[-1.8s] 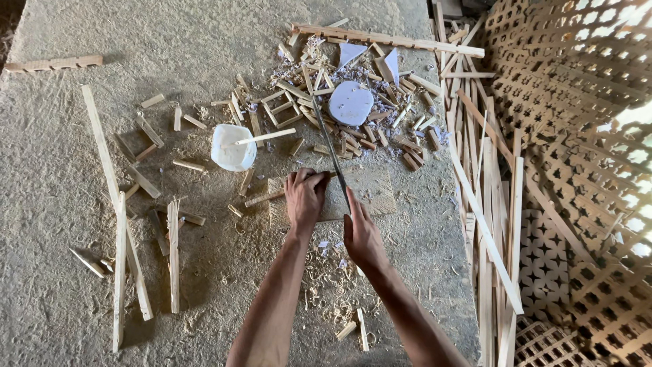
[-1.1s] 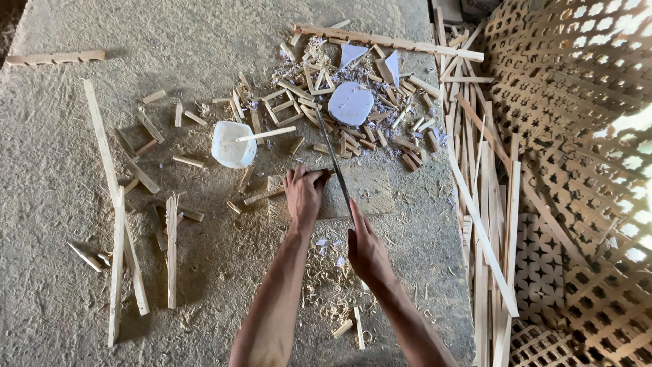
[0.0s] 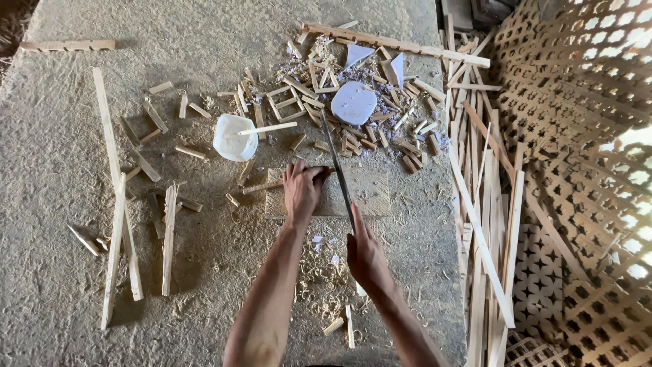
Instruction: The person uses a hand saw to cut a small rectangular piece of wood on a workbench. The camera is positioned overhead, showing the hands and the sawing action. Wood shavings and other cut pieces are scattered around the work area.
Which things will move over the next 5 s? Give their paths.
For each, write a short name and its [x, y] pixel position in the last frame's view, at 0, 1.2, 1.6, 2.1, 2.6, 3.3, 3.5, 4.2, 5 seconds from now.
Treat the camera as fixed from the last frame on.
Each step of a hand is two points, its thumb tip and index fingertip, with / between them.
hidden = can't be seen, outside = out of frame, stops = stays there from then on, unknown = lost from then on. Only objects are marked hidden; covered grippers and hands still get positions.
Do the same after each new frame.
hand saw with long narrow dark blade: [341, 179] [342, 174] [341, 172] [341, 174] [340, 174] [337, 164] [334, 154] [338, 165] [336, 169]
right hand: [349, 235]/[349, 200] [349, 215]/[350, 184] [349, 220]/[350, 187] [349, 221]/[349, 188] [347, 220]/[348, 188] [344, 213]/[344, 178] [342, 202]/[344, 168] [345, 213]/[346, 180] [342, 221]/[345, 188]

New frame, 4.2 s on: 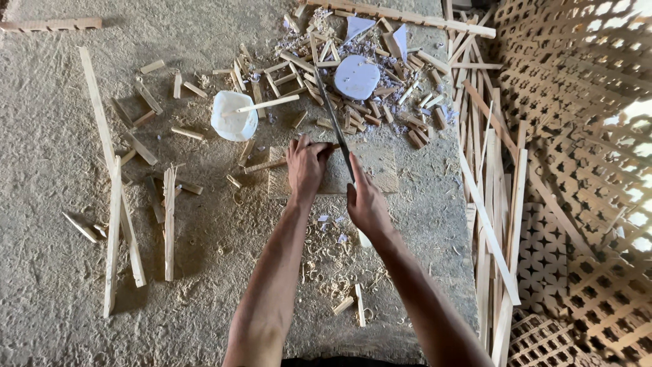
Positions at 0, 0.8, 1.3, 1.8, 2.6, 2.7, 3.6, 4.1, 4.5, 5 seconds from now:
hand saw with long narrow dark blade: [341, 139] [340, 143] [339, 140] [340, 141] [339, 138] [343, 147] [343, 144] [345, 156] [340, 139] [340, 142]
right hand: [350, 189]/[350, 154] [348, 196]/[350, 162] [348, 190]/[348, 157] [351, 192]/[351, 159] [347, 188]/[349, 154] [349, 197]/[352, 163] [353, 196]/[352, 162] [358, 211]/[356, 176] [348, 193]/[350, 158] [350, 194]/[350, 160]

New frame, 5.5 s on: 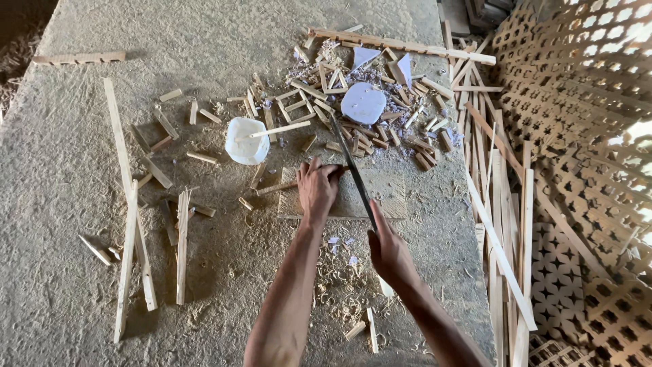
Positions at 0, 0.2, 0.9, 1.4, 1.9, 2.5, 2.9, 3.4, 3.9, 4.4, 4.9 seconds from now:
hand saw with long narrow dark blade: [360, 182] [353, 167] [350, 166] [361, 192] [355, 175] [355, 176] [355, 174] [358, 187] [352, 173] [354, 178] [356, 166]
right hand: [369, 233]/[369, 199] [363, 220]/[363, 186] [362, 219]/[361, 184] [371, 250]/[370, 213] [363, 225]/[362, 189] [363, 230]/[359, 191] [366, 225]/[363, 189] [370, 244]/[367, 207] [364, 225]/[361, 189] [362, 229]/[360, 192] [370, 219]/[371, 185]

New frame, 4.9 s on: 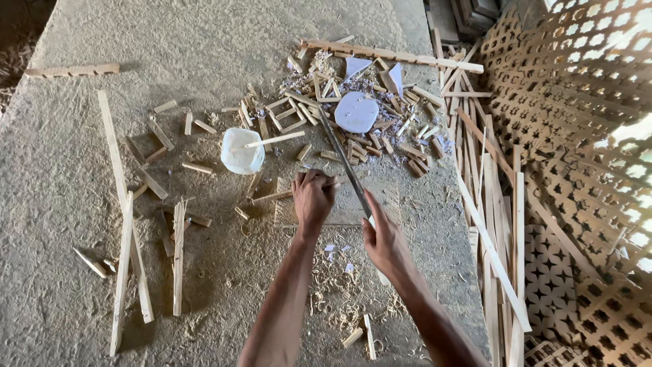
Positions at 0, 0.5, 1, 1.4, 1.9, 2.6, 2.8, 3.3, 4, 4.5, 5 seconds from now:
hand saw with long narrow dark blade: [350, 174] [348, 184] [347, 179] [347, 176] [345, 175] [346, 178] [345, 176] [344, 178] [348, 189] [347, 184] [345, 175]
right hand: [365, 226]/[366, 193] [360, 231]/[362, 201] [355, 222]/[356, 194] [354, 218]/[354, 192] [354, 218]/[354, 192] [356, 222]/[356, 194] [352, 220]/[354, 191] [353, 222]/[353, 195] [357, 240]/[358, 209] [356, 234]/[357, 204] [356, 220]/[354, 191]

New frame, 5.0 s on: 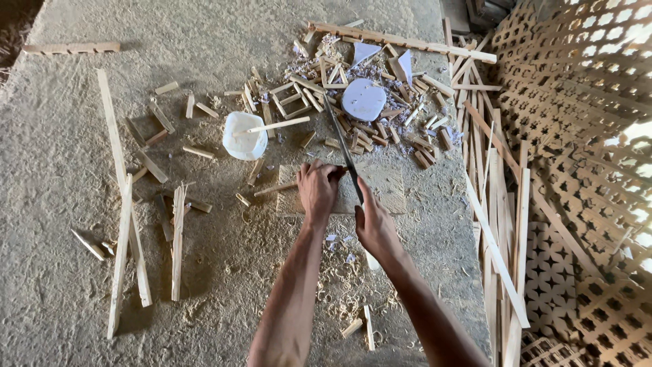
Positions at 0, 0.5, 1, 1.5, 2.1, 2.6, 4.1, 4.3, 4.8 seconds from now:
hand saw with long narrow dark blade: [349, 163] [350, 163] [355, 181] [352, 166] [361, 199] [366, 189] [350, 166] stops
right hand: [359, 210]/[358, 181] [359, 213]/[359, 181] [363, 229]/[363, 199] [360, 214]/[361, 183] [372, 256]/[378, 226] [383, 242]/[388, 216] [362, 214]/[363, 187] [361, 215]/[360, 185] [358, 221]/[361, 189]

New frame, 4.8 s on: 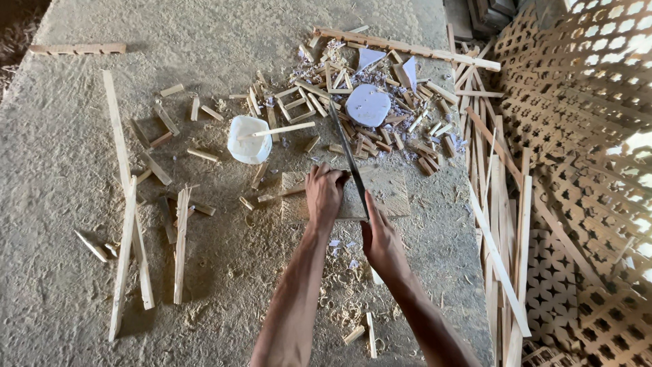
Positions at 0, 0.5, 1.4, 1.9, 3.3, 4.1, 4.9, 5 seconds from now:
right hand: [364, 226]/[368, 194] [365, 226]/[366, 193] [364, 229]/[366, 197] [364, 218]/[365, 184] [364, 216]/[364, 182] [367, 236]/[368, 200] [369, 232]/[368, 198] [368, 225]/[367, 191]

